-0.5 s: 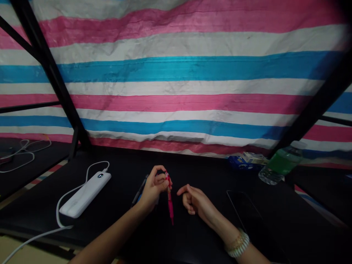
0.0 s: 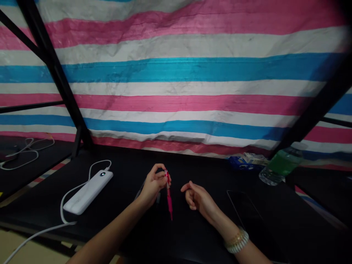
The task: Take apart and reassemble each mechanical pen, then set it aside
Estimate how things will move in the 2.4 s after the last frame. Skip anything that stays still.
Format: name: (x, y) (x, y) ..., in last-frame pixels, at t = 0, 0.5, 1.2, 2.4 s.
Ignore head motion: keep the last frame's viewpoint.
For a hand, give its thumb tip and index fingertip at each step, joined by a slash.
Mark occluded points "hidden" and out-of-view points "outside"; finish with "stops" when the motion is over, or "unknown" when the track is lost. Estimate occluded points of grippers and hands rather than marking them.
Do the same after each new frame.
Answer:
pink mechanical pen: (169, 196) (166, 185) (163, 192) (160, 194)
left hand: (171, 180)/(164, 169) (169, 170)/(165, 162) (169, 180)/(170, 177) (163, 208)/(165, 189)
right hand: (188, 180)/(183, 191) (191, 179)/(185, 190) (193, 177)/(188, 187) (239, 226)/(258, 228)

